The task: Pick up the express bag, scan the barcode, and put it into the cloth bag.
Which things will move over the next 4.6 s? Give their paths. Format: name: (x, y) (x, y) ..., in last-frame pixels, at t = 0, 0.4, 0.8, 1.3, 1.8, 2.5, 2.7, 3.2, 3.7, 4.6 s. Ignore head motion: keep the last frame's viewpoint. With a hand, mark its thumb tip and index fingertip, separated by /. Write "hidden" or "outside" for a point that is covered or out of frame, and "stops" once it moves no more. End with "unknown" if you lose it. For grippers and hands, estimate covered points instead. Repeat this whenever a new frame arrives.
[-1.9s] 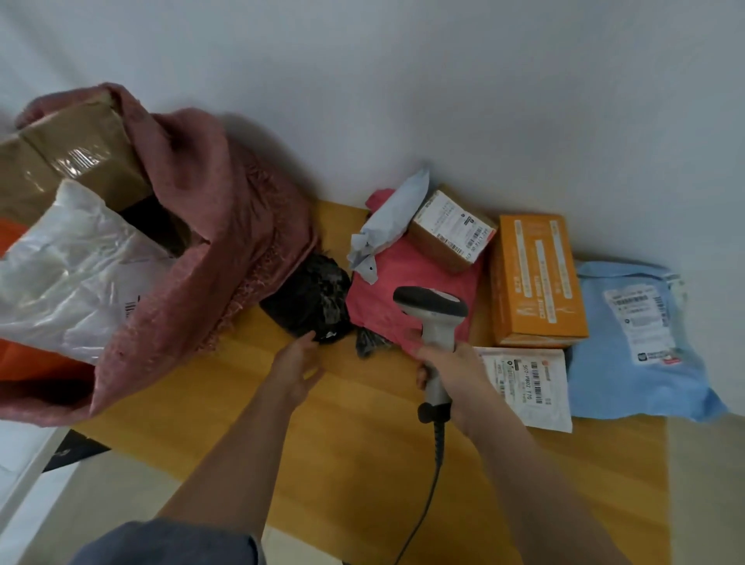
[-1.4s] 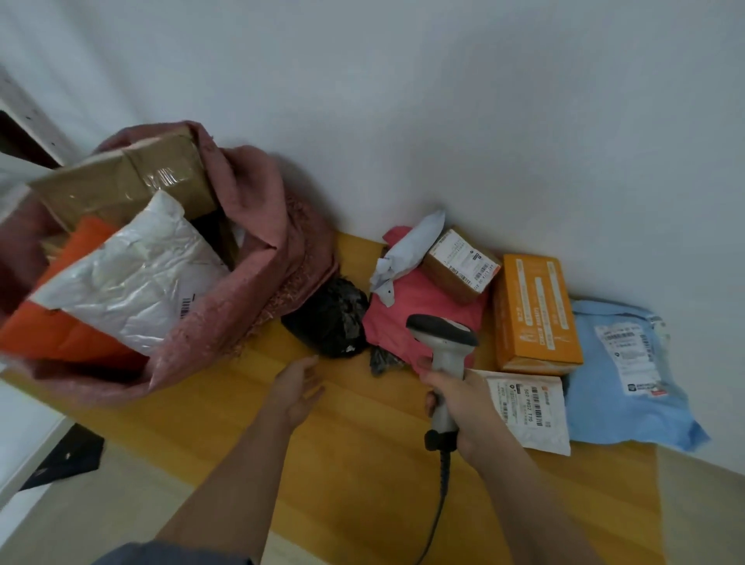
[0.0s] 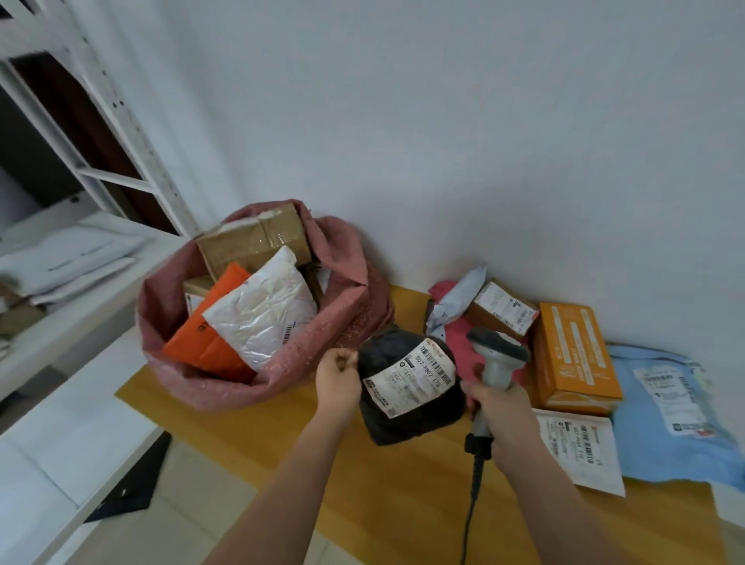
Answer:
gray barcode scanner: (496, 373) (485, 346) (454, 338) (388, 358) (388, 334) (418, 319) (434, 312) (462, 313) (495, 319) (420, 426)
black plastic mailer: (410, 384) (396, 366) (356, 366) (324, 369) (311, 352) (294, 327) (232, 286) (357, 400) stops
white padded mailer: (265, 311) (265, 311) (265, 311) (265, 311) (265, 311) (265, 311) (265, 312) (264, 313) (271, 334) (267, 336)
left hand: (352, 355)/(358, 361) (328, 314)/(345, 318) (320, 361)/(314, 351) (280, 373)/(282, 362) (266, 359)/(267, 347) (245, 350)/(239, 334) (192, 318)/(186, 307) (266, 325)/(239, 315) (316, 334)/(273, 320) (297, 372)/(294, 348)
right hand: (459, 387)/(469, 388) (441, 358)/(461, 343) (421, 345)/(437, 331) (375, 353)/(361, 360) (377, 326)/(362, 344) (410, 302)/(383, 325) (418, 298)/(398, 309) (452, 300)/(427, 318) (480, 304)/(466, 314) (412, 450)/(429, 415)

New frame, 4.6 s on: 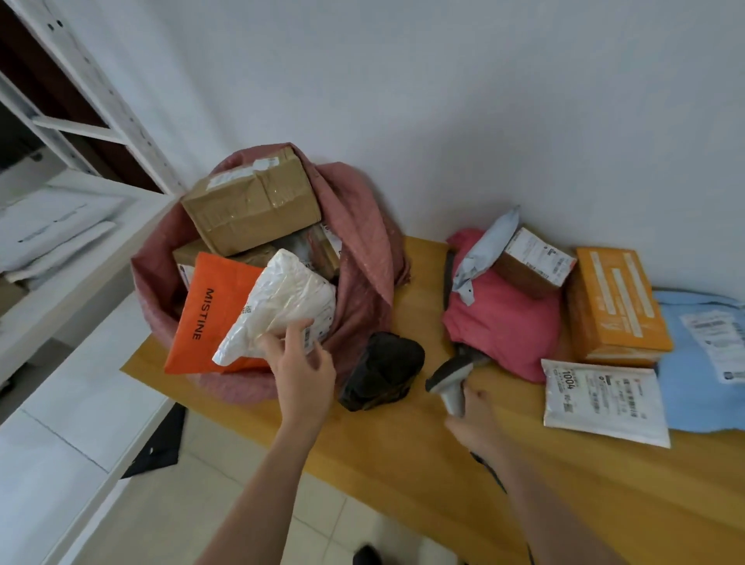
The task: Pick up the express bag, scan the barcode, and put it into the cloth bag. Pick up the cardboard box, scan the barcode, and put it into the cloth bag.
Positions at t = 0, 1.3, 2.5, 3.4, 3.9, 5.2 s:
gray barcode scanner: (453, 393) (438, 429) stops
black plastic mailer: (382, 370) (354, 284) (346, 304) (347, 310) stops
flat white mailer marked 1004: (605, 401) (605, 401) (605, 401) (605, 401) (605, 401) (391, 415)
white padded mailer: (279, 308) (259, 313) (280, 285) (274, 319) stops
left hand: (318, 347)/(313, 321) (316, 297)/(330, 283) (338, 316)/(341, 293) (417, 366)/(413, 377) (473, 429)/(473, 440) (381, 417)/(378, 415)
right hand: (447, 418)/(461, 379) (422, 313)/(415, 321) (415, 266)/(389, 273) (481, 429)/(517, 401) (589, 436)/(590, 427) (451, 428)/(462, 420)

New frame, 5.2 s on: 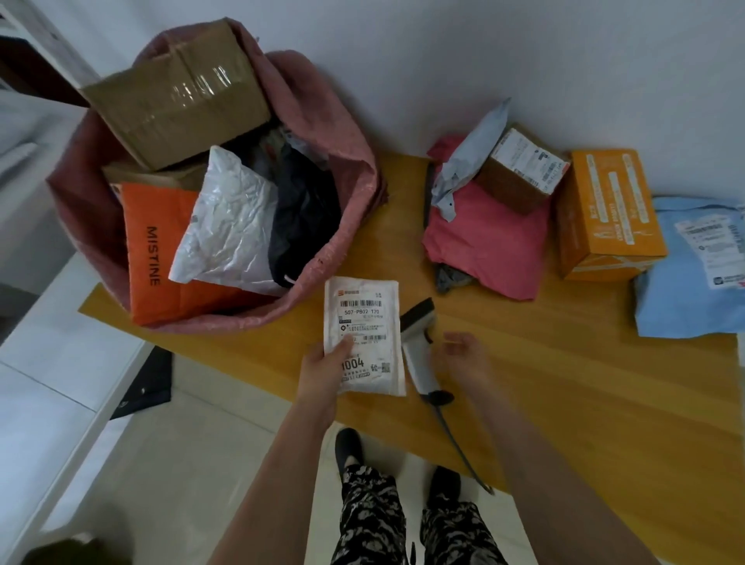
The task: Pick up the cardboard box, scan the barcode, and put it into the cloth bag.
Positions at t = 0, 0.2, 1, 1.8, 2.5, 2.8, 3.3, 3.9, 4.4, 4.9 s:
gray barcode scanner: (419, 352) (415, 345) (583, 303) outside outside (585, 158) (443, 178) (575, 153) (699, 146) (736, 165)
flat white mailer marked 1004: (363, 335) (354, 343) (429, 283) (443, 235) (414, 220) (239, 145) (217, 155) (228, 141) (237, 143) (237, 143)
small pale gray-blue mailer: (470, 155) (470, 155) (470, 155) (470, 155) (470, 155) (470, 155) (470, 155) (470, 155) (473, 149) (459, 168)
left hand: (355, 339)/(352, 338) (338, 346)/(339, 340) (414, 303)/(426, 295) (425, 256)/(443, 246) (386, 237)/(409, 220) (211, 185)/(234, 170) (214, 194)/(201, 174) (253, 175)/(192, 153) (473, 181)/(433, 128) (453, 180)/(464, 189)
right hand: (430, 347)/(442, 339) (399, 376)/(425, 351) (573, 281)/(546, 299) outside/(692, 295) outside/(622, 261) (627, 92)/(494, 167) (461, 140)/(411, 187) (586, 119)/(531, 159) (700, 125)/(640, 174) (739, 143)/(672, 183)

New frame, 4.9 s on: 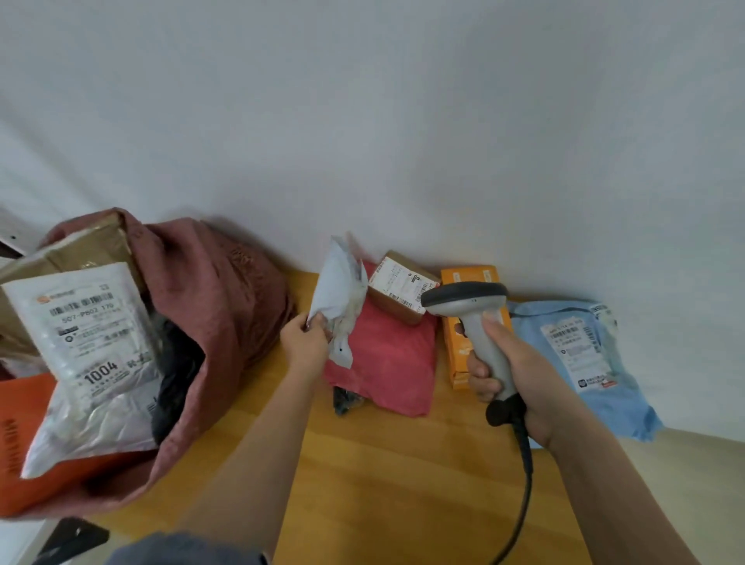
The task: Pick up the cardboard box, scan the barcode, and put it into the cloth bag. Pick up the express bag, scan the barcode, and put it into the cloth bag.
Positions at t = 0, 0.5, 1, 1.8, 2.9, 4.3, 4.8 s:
gray barcode scanner: (481, 332) (470, 350) (433, 434) outside outside (72, 430) (90, 412)
flat white mailer marked 1004: (88, 332) (88, 332) (88, 332) (88, 332) (88, 332) (88, 332) (104, 369)
small pale gray-blue mailer: (339, 297) (355, 317) (331, 349) (251, 377) (150, 426) (38, 375) (45, 352)
left hand: (318, 319)/(326, 328) (295, 349)/(310, 340) (263, 354)/(210, 311) (161, 357)/(152, 365) outside (18, 398)/(17, 402) (113, 355)/(43, 329)
right hand: (479, 313)/(458, 335) (469, 338)/(449, 356) (413, 428)/(422, 438) outside unknown

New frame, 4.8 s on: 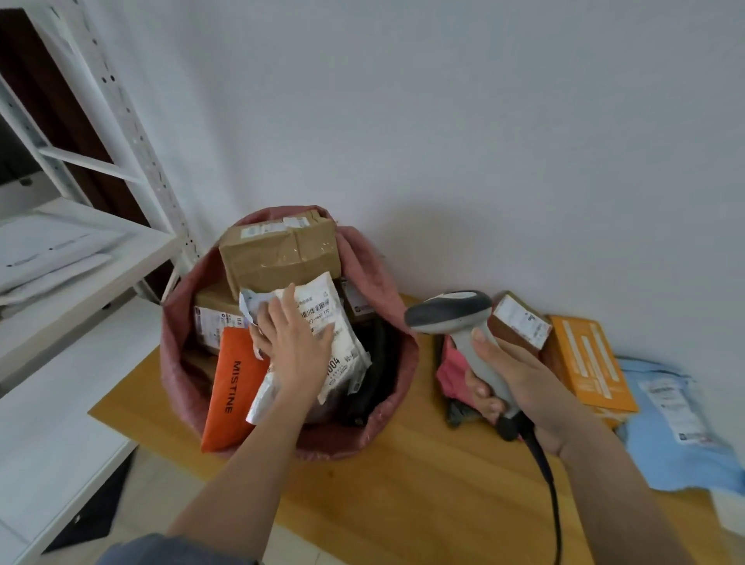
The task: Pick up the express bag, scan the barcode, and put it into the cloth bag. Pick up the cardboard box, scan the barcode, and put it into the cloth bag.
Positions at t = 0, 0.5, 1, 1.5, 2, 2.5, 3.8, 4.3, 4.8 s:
gray barcode scanner: (469, 343) (490, 344) (536, 341) (639, 345) (661, 380) (649, 378) (650, 421) (666, 401) outside
flat white mailer marked 1004: (324, 332) (337, 339) (342, 326) (342, 346) stops
small pale gray-blue mailer: (258, 309) (269, 321) stops
pink plastic mailer: (456, 370) (456, 370) (456, 370) (456, 370) (467, 381) (452, 351) (433, 412) (448, 378) (459, 354)
left hand: (329, 322)/(290, 287) (343, 341)/(331, 297) (352, 348)/(337, 319) (469, 363)/(472, 341) (479, 372)/(451, 377) (488, 347)/(483, 343) (452, 461)/(441, 465) (453, 425)/(454, 413) (466, 411)/(455, 391)
right hand: (470, 328)/(455, 351) (489, 329)/(470, 345) (534, 329)/(506, 347) (624, 334)/(593, 352) (645, 372)/(622, 395) (635, 366)/(603, 383) (634, 409)/(603, 422) (652, 389)/(598, 399) outside/(717, 435)

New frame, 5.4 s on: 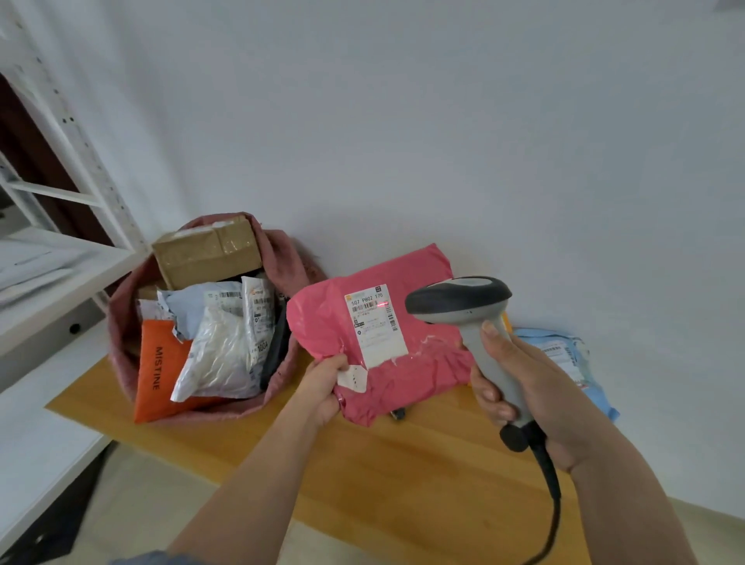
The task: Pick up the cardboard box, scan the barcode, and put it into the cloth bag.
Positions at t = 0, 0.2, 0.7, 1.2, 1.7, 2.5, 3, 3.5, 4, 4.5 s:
gray barcode scanner: (481, 338) (484, 342) (515, 380) (473, 464) (459, 456) (459, 456) (459, 456) hidden hidden hidden
pink plastic mailer: (384, 334) (371, 338) (377, 377) (355, 408) (358, 393) (270, 294) (153, 268) (182, 256) (250, 300) (237, 294)
large dusty-red cloth bag: (212, 317) (212, 317) (212, 317) (212, 317) (212, 317) (212, 317) (212, 317) (238, 323) stops
left hand: (352, 370)/(352, 356) (339, 378)/(340, 362) (348, 429)/(339, 413) (329, 455)/(321, 452) (330, 443)/(324, 434) (244, 345)/(250, 335) (145, 305)/(138, 301) (182, 275)/(174, 280) (244, 328)/(238, 322) (165, 241)/(150, 247)
right hand: (483, 324)/(473, 365) (488, 328)/(450, 354) (497, 368)/(483, 387) (457, 490)/(477, 452) (461, 473)/(481, 449) (335, 310)/(346, 302) (277, 335)/(282, 333) (310, 308)/(319, 274) (305, 291)/(315, 250) (294, 270)/(313, 239)

